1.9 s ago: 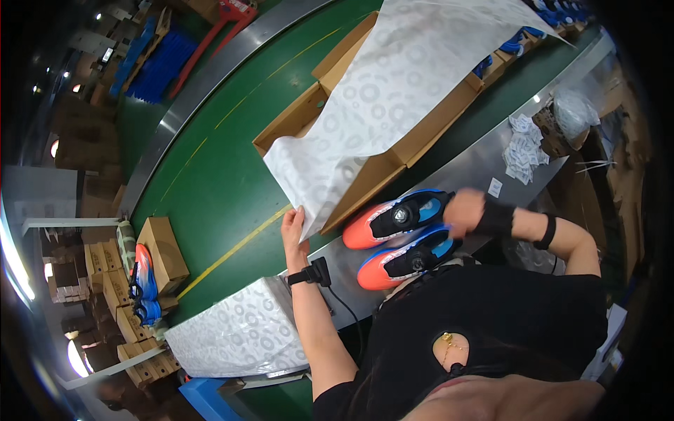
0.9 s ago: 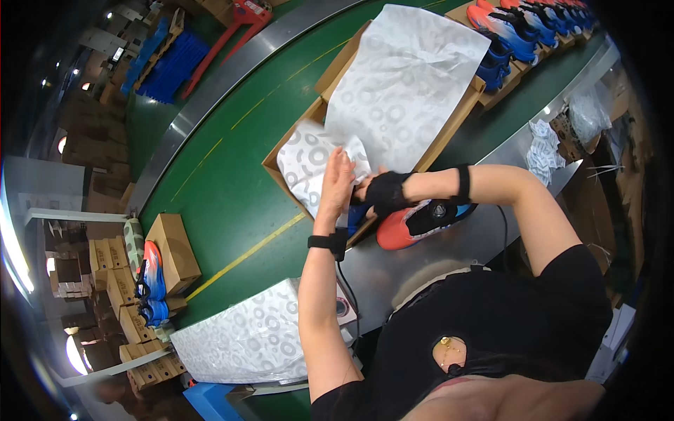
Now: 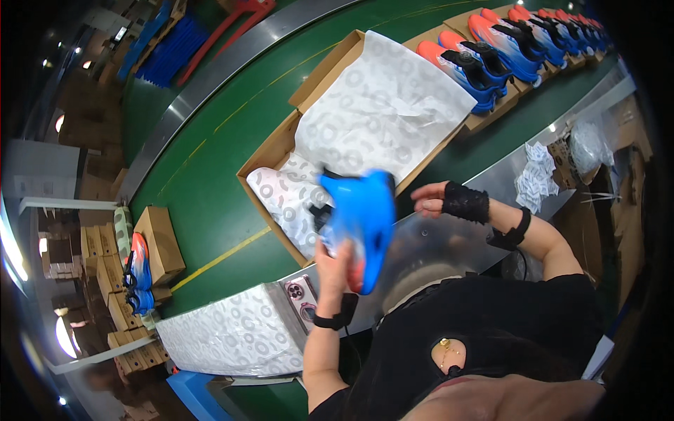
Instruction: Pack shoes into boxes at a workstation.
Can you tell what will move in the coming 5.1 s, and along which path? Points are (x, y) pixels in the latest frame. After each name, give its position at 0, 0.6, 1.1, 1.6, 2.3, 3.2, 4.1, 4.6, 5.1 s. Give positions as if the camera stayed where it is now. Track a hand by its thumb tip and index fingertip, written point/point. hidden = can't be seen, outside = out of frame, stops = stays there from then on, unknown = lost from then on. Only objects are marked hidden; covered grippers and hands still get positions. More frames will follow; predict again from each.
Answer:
cardboard shoe box: (326, 163) (322, 158) (340, 166) (260, 225) hidden hidden hidden hidden hidden
cardboard shoe box: (487, 111) (487, 111) (487, 111) (487, 111) (400, 131) (377, 166) (358, 153) (417, 122) (371, 153)
blue and orange sneaker: (458, 79) (458, 79) (458, 79) (458, 79) (458, 79) (352, 152) (425, 287) (427, 280) (427, 280)
blue and orange sneaker: (476, 59) (476, 59) (476, 59) (476, 59) (476, 59) (388, 131) (410, 253) stops
left hand: (350, 241)/(335, 227) (282, 207)/(288, 200) (314, 211)/(320, 209) (273, 283)/(254, 277) (303, 279)/(300, 271) (332, 124)/(325, 122) (318, 189)/(319, 195) (423, 175)/(417, 147) (311, 231)/(312, 229)
right hand: (423, 204)/(415, 199) (408, 175)/(402, 149) (407, 189)/(386, 182) (436, 145)/(427, 133) (422, 177)/(422, 182) (370, 101)/(375, 100) (435, 278)/(424, 271) (449, 145)/(442, 123) (490, 176)/(491, 165)

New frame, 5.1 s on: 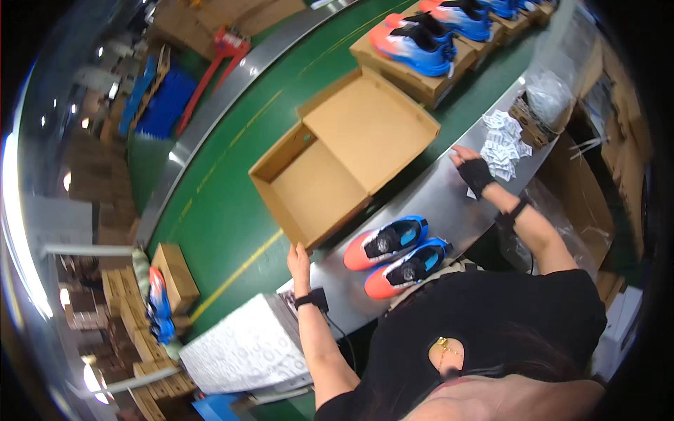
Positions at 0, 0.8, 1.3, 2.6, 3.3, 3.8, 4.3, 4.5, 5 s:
cardboard shoe box: (337, 163) (330, 169) (328, 168) (301, 196) (301, 196) (301, 196) (301, 196) (301, 196) (309, 160)
blue and orange sneaker: (408, 269) (408, 269) (408, 269) (408, 269) (298, 202) hidden hidden hidden hidden
blue and orange sneaker: (385, 243) (385, 243) (385, 243) (385, 243) (385, 243) (371, 243) (315, 263) (272, 235) (301, 182)
patterned tissue sheet: (244, 345) (244, 345) (228, 361) (346, 150) (318, 179) (310, 181) (308, 163) stops
left hand: (299, 242)/(301, 241) (275, 347)/(258, 352) (195, 393)/(198, 388) (275, 233)/(279, 233) (224, 262)/(232, 259) (314, 239)/(305, 221) (327, 275)/(309, 250) (274, 247)/(275, 240) (279, 212)/(290, 207)
right hand: (454, 157)/(453, 147) (360, 213)/(345, 212) (357, 218)/(344, 218) (472, 190)/(472, 181) (298, 213)/(304, 199) (368, 245)/(349, 227) (335, 265)/(306, 246) (330, 251)/(316, 237) (352, 191)/(351, 179)

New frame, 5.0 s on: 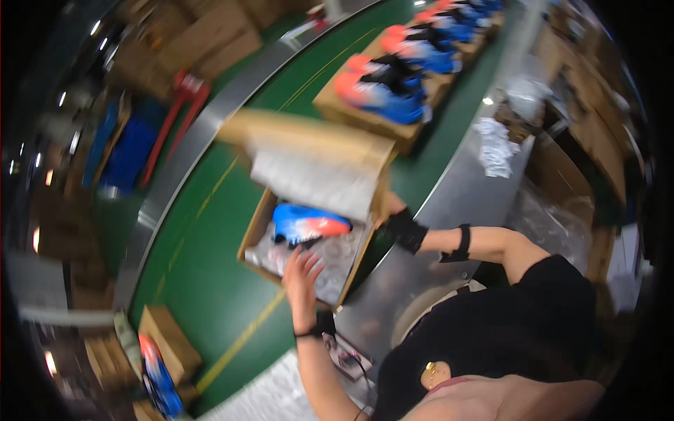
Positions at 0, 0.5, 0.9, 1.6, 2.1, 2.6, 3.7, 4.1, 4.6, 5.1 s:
cardboard shoe box: (316, 200) (304, 253) (309, 243) (354, 217) (311, 281) outside hidden hidden hidden hidden
cardboard shoe box: (369, 116) (369, 116) (369, 116) (369, 116) (369, 116) (369, 116) (321, 191) (313, 203) (331, 190) (331, 190)
blue and orange sneaker: (379, 97) (379, 97) (379, 97) (379, 97) (368, 107) (384, 176) (433, 275) stops
blue and orange sneaker: (386, 74) (386, 74) (386, 74) (386, 74) (372, 81) (360, 138) (402, 255) stops
small white sachet: hidden hidden hidden hidden hidden hidden hidden (468, 174) (465, 176) (347, 194)
left hand: (294, 263)/(300, 256) (287, 291)/(292, 285) (282, 280)/(291, 272) (338, 266)/(335, 261) (319, 334)/(316, 309) outside (375, 247)/(361, 255) (370, 258)/(360, 264) (284, 402)/(282, 398) (306, 418)/outside
right hand: (368, 223)/(364, 211) (358, 255)/(340, 252) (362, 248)/(345, 242) (386, 278)/(373, 273) (376, 119)/(376, 110) (409, 163)/(408, 151) (401, 130)/(393, 107) (467, 186)/(468, 178) (457, 169)/(456, 168) (362, 192)/(350, 191)

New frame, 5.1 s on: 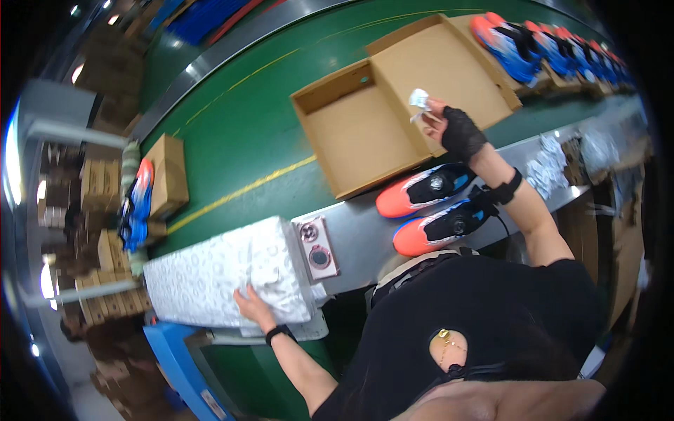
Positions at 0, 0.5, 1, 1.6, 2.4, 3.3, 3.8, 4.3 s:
cardboard shoe box: (400, 111) (400, 111) (400, 111) (400, 111) (400, 111) (400, 111) (400, 111) (384, 99)
blue and orange sneaker: (442, 226) (442, 226) (442, 226) (442, 226) (386, 220) hidden hidden hidden
blue and orange sneaker: (424, 191) (424, 191) (424, 191) (424, 191) (424, 191) (423, 193) (354, 145) (373, 113)
small white sachet: (419, 100) (378, 128) hidden hidden hidden hidden hidden hidden
patterned tissue sheet: (226, 274) (202, 277) (350, 83) (403, 99) (389, 95) (388, 85) (408, 43) (408, 43)
small white sachet: hidden (434, 130) hidden hidden (499, 179) stops
left hand: (250, 288)/(239, 289) (178, 312)/(180, 310) (410, 87)/(386, 75) (302, 170)/(276, 171) (300, 175)/(303, 173) (365, 164)/(355, 147) (360, 168)/(342, 155) (376, 117)/(383, 132)
right hand: (433, 105)/(423, 100) (432, 121)/(427, 122) (411, 121)/(413, 126) (526, 95)/(524, 101) (436, 223)/(443, 212) (443, 207)/(421, 176) (413, 159)/(406, 143) (435, 130)/(435, 120)

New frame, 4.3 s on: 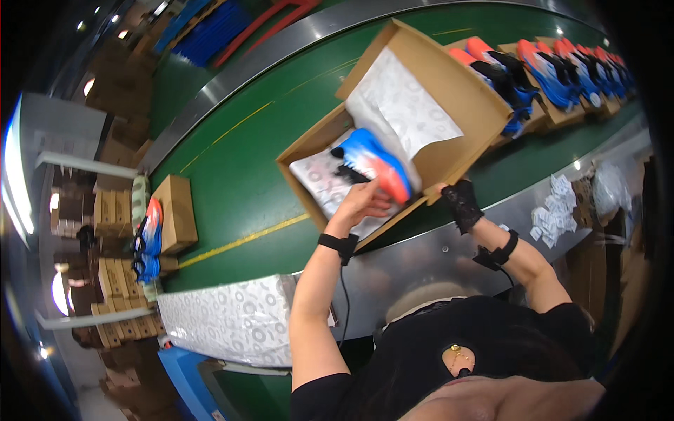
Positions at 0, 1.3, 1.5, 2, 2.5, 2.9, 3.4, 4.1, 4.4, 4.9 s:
cardboard shoe box: (390, 137) (427, 239) (435, 250) (252, 320) hidden hidden hidden hidden hidden hidden
cardboard shoe box: (511, 132) (511, 132) (511, 132) (511, 132) (511, 132) (511, 132) (440, 136) (423, 137) stops
blue and orange sneaker: (508, 107) (508, 107) (508, 107) (481, 101) (444, 210) (430, 283) stops
blue and orange sneaker: (526, 88) (526, 88) (526, 88) (503, 71) (456, 163) (427, 246) (409, 243) stops
small white sachet: (502, 233) (502, 233) (502, 233) (502, 233) (502, 233) (502, 233) (504, 231) (505, 228) (399, 189) (338, 196)
left hand: (375, 175)/(383, 187) (379, 272)/(367, 228) (396, 292)/(362, 237) (311, 314)/(298, 297) (291, 305)/(285, 293) (412, 238)/(403, 239) (439, 209)/(430, 185) (306, 253)/(309, 247) (268, 323)/(246, 320) (256, 320)/(255, 324)
right hand: (436, 190)/(438, 175) (387, 172)/(387, 135) (368, 183)/(382, 160) (488, 87)/(486, 78) (463, 198)/(464, 189) (428, 160)/(428, 149) (449, 145)/(448, 118) (496, 223)/(495, 221) (427, 209)/(420, 178) (413, 218)/(404, 206)

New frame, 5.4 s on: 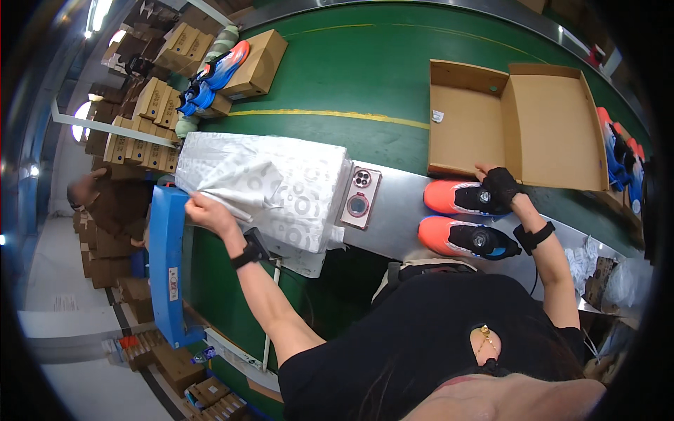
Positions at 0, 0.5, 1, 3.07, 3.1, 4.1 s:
cardboard shoe box: (511, 124) (548, 131) stops
blue and orange sneaker: (469, 238) (469, 238) (469, 238) (440, 185) (446, 158) hidden
patterned tissue sheet: (247, 184) (460, 75) (513, 64) (498, 109) (495, 107) (486, 98)
left hand: (193, 192)/(200, 198) (447, 54)/(452, 67) (471, 31)/(479, 47) (375, 131)/(367, 136) (371, 131)/(363, 136) (456, 149)/(453, 132)
right hand: (480, 175)/(478, 167) (486, 164)/(478, 143) (544, 112)/(531, 102) (489, 225)/(495, 221) (492, 206)/(495, 204) (486, 215)/(487, 196)

